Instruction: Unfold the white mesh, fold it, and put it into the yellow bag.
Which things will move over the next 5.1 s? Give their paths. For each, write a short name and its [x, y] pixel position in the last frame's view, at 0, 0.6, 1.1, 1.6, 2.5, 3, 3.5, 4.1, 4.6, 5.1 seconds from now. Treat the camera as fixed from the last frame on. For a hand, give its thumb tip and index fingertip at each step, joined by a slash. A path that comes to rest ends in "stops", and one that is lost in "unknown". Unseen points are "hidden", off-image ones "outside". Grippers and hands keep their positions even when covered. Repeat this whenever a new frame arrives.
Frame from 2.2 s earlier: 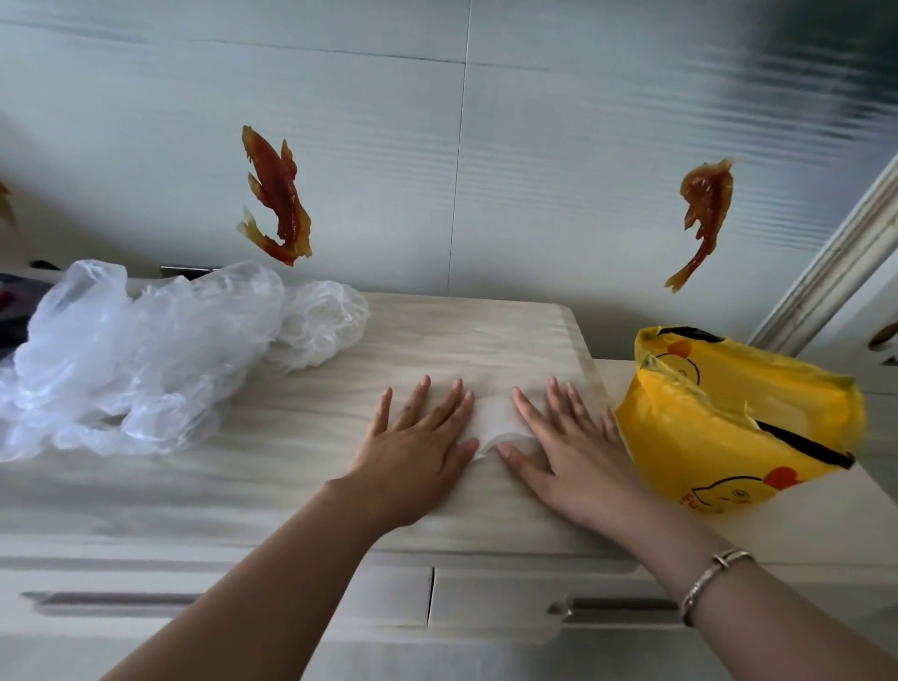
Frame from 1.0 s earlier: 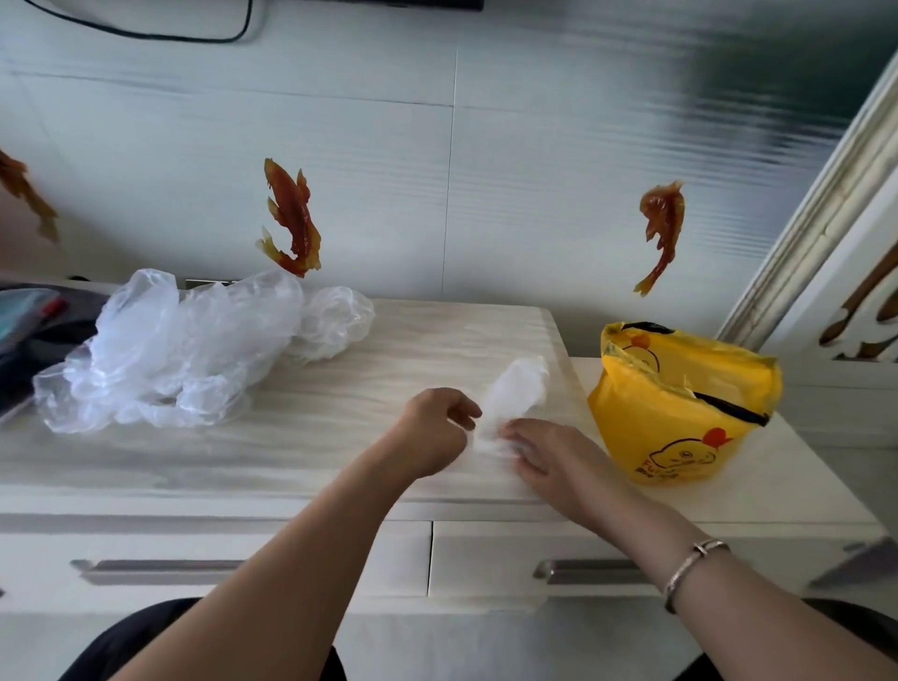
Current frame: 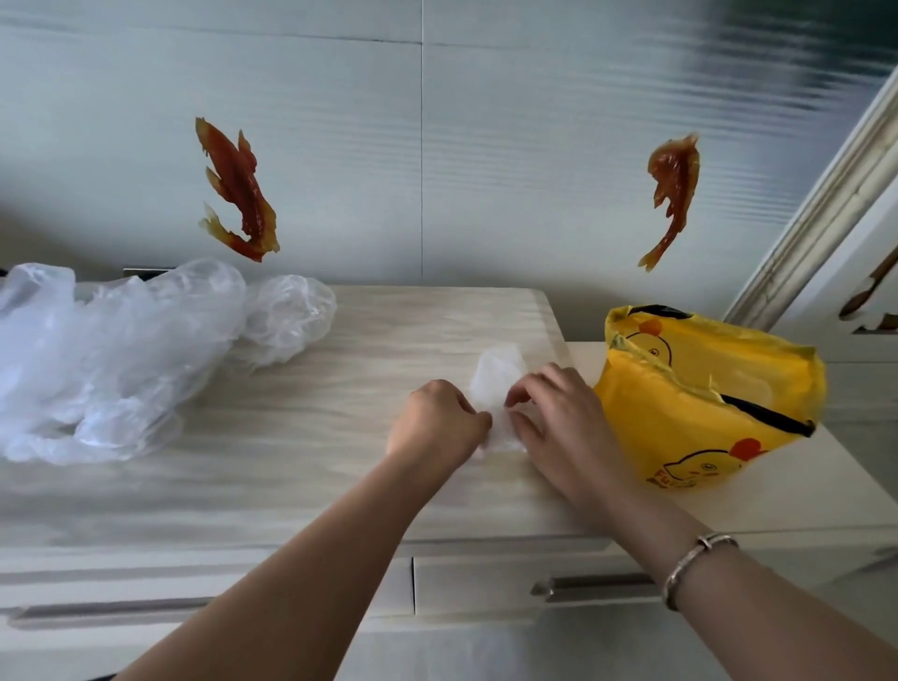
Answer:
white mesh cover: [497, 393] [503, 394] [504, 396] [507, 393] [527, 381] [704, 334] hidden hidden hidden hidden
white mesh cover: [290, 316] [290, 316] [290, 316] [290, 316] [290, 316] [290, 316] [290, 316] [290, 316] [290, 316] [330, 295]
left hand: [479, 416]/[475, 433] [462, 427]/[494, 391] [484, 391]/[487, 422] [494, 382]/[494, 372] [507, 352]/[484, 362] [619, 328]/[627, 324] [624, 362]/[636, 358] [501, 361]/[524, 346] [235, 391]/[261, 376] [260, 368]/[277, 355]
right hand: [512, 407]/[507, 401] [517, 425]/[499, 392] [517, 387]/[517, 400] [514, 381]/[515, 362] [544, 356]/[554, 348] [751, 317]/[732, 314] [678, 386]/[672, 399] [595, 323]/[570, 332] [300, 344]/[285, 329] [345, 306]/[323, 304]

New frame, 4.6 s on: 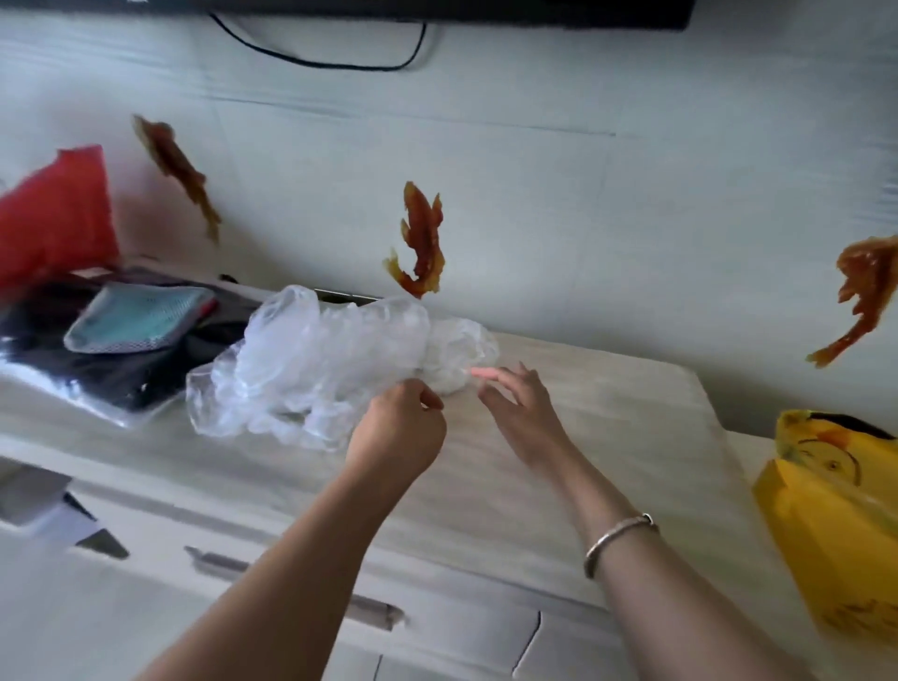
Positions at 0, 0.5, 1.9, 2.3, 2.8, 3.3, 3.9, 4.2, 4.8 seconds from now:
white mesh cover: [460, 351] [495, 344] [726, 465] [676, 453] [653, 465] [623, 469] [612, 486] [616, 488] [623, 500]
left hand: [423, 416]/[446, 407] [441, 399]/[454, 390] [657, 390]/[655, 406] [628, 375]/[634, 397] [607, 370]/[601, 386] [556, 412]/[541, 420] [629, 531]/[588, 427] [637, 566]/[583, 429] [601, 505]/[603, 463]
right hand: [476, 384]/[462, 368] [522, 359]/[503, 353] [811, 426]/[782, 442] [726, 421]/[712, 443] [717, 394]/[687, 437] [698, 417]/[694, 418] [645, 484]/[641, 436] [668, 479]/[661, 427] [683, 563]/[642, 492]

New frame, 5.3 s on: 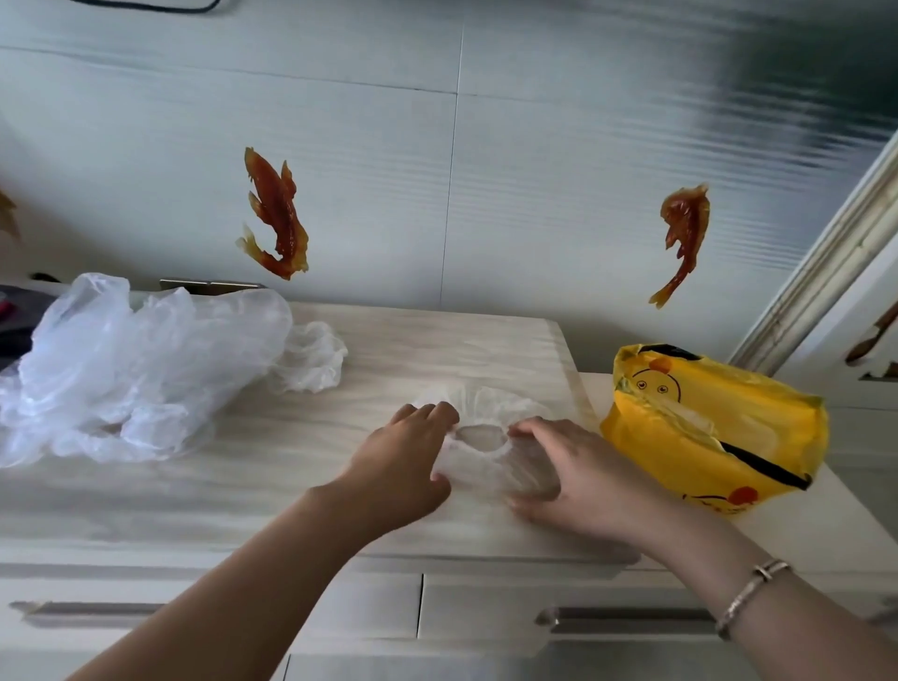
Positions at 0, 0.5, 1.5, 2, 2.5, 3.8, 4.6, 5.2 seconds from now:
white mesh cover: [485, 441] [483, 414] [475, 416] [464, 420] [478, 439] [504, 421] [495, 415] [495, 415]
left hand: [446, 465]/[459, 419] [427, 392]/[430, 419] [465, 436]/[479, 397] [459, 445]/[444, 391] [412, 454]/[430, 458] [476, 433]/[477, 444] [456, 406]/[455, 396] [473, 402]/[468, 423]
right hand: [500, 494]/[504, 423] [530, 393]/[534, 428] [483, 415]/[476, 390] [471, 435]/[484, 386] [489, 489]/[465, 433] [515, 423]/[543, 409] [517, 442]/[497, 416] [503, 406]/[518, 425]

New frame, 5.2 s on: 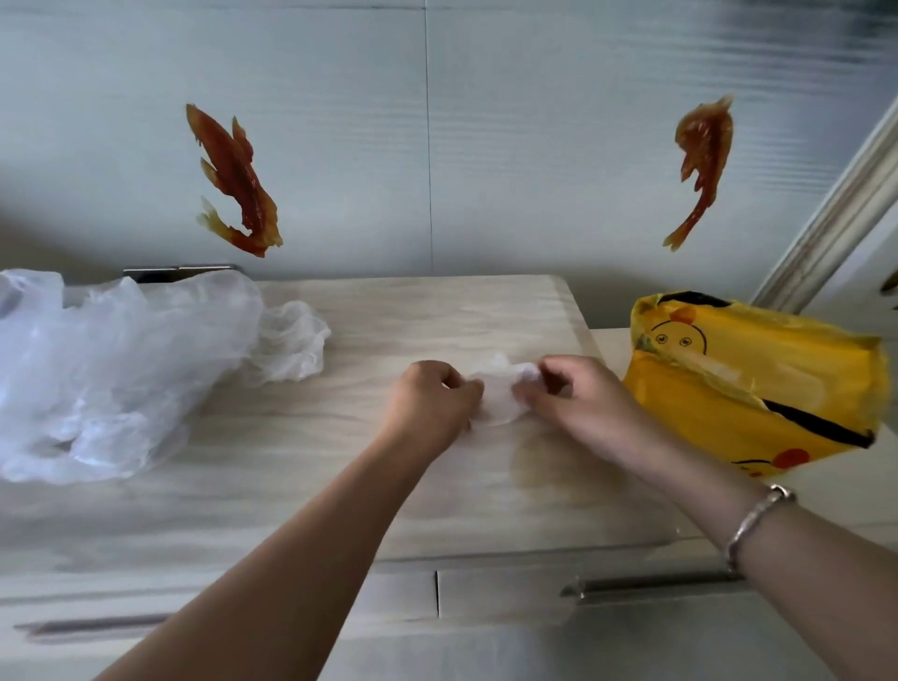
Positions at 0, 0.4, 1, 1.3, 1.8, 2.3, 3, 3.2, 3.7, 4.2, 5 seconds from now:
white mesh cover: [501, 390] [498, 388] [522, 344] [567, 352] [726, 350] hidden hidden hidden hidden hidden hidden
white mesh cover: [292, 341] [292, 341] [292, 341] [292, 341] [292, 341] [292, 341] [292, 341] [292, 341] [282, 345] [422, 326] [492, 342]
left hand: [475, 378]/[471, 402] [470, 366]/[450, 354] [496, 311]/[462, 328] [553, 327]/[526, 309] [679, 307]/[681, 319] [690, 320]/[687, 332] [444, 362]/[467, 361] [304, 383]/[333, 380] [196, 387]/[220, 385] [375, 344]/[360, 343] [390, 352]/[387, 354]
right hand: [509, 380]/[527, 400] [497, 373]/[516, 358] [510, 333]/[534, 322] [584, 341]/[615, 313] [773, 370]/[731, 348] [727, 365]/[701, 361] [537, 350]/[510, 345] [405, 368]/[383, 363] [294, 354]/[265, 363] [470, 314]/[428, 294] [563, 302]/[557, 308]

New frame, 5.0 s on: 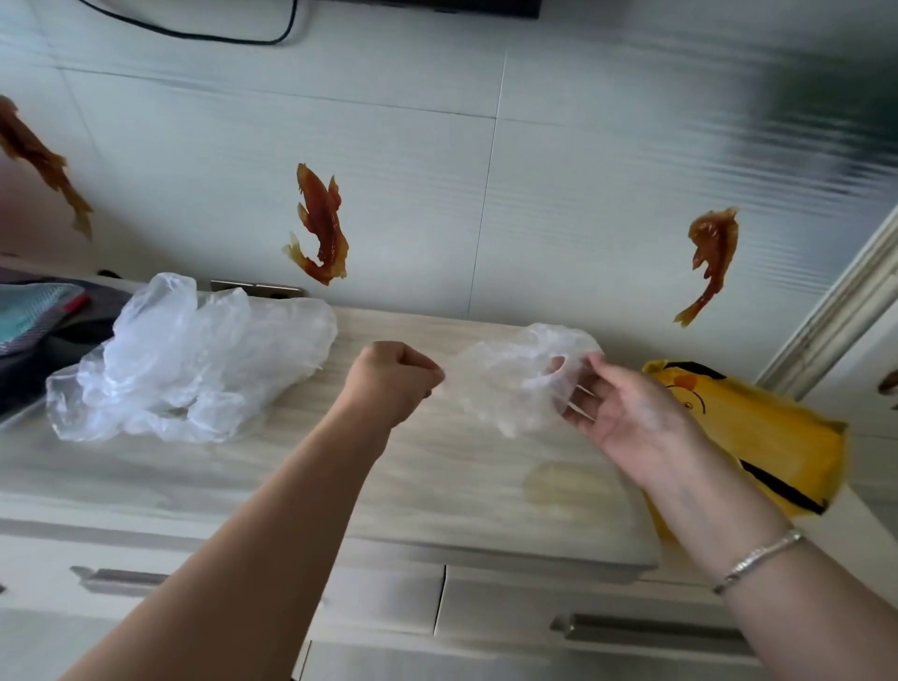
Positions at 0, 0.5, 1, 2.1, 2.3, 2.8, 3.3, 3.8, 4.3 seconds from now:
white mesh cover: [519, 379] [510, 403] [491, 416] [475, 429] [484, 449] [486, 468] [485, 459] [484, 449] [476, 432]
left hand: [442, 373]/[440, 374] [483, 374]/[489, 389] [426, 338]/[442, 347] [423, 370]/[417, 391] [417, 402]/[414, 389] [464, 441]/[478, 411] [465, 443]/[466, 408] [480, 490]/[461, 438] [422, 405]/[420, 412]
right hand: [581, 352]/[576, 356] [532, 349]/[537, 351] [522, 365]/[511, 384] [497, 384]/[507, 402] [506, 398]/[522, 403] [498, 448]/[485, 409] [491, 483]/[489, 420] [515, 452]/[511, 455] [514, 408]/[530, 431]

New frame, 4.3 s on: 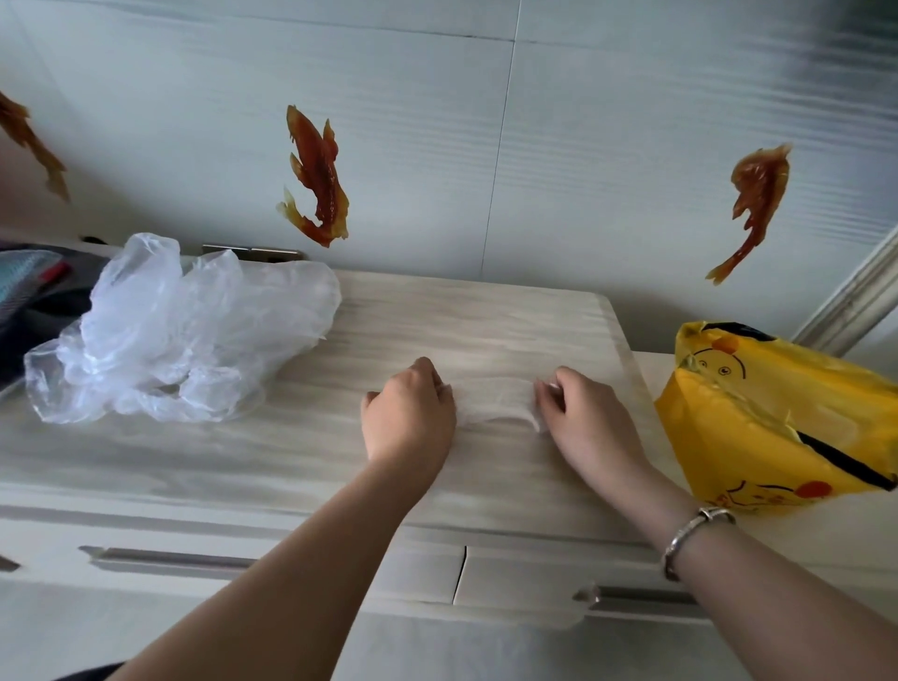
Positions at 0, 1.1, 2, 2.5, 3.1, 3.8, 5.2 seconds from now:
white mesh cover: [495, 403] [492, 400] [548, 419] [557, 404] [533, 397] [530, 396] [492, 393]
left hand: [437, 376]/[435, 384] [473, 405]/[475, 367] [475, 431]/[523, 407] [537, 413]/[530, 428] [523, 422]/[512, 422] [513, 443]/[525, 402] [478, 388]/[487, 389]
right hand: [539, 378]/[557, 402] [499, 414]/[513, 364] [565, 465]/[546, 442] [566, 399]/[574, 409] [547, 412]/[544, 409] [548, 422]/[533, 404] [502, 362]/[510, 365]

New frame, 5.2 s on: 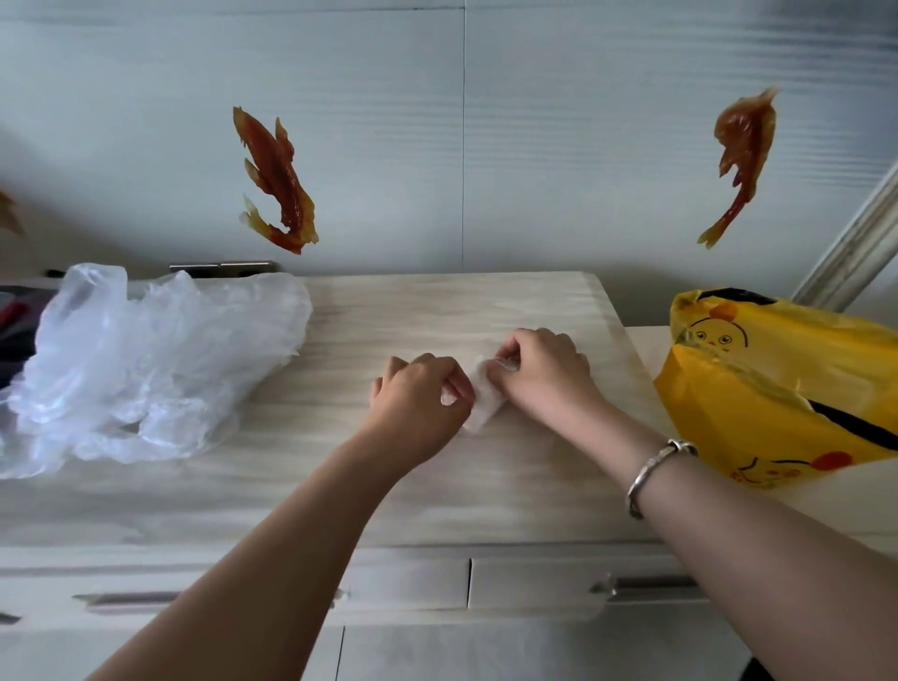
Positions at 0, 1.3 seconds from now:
left hand: [464, 389]/[474, 389] [742, 311]/[740, 348]
right hand: [488, 358]/[497, 359] [746, 367]/[729, 371]

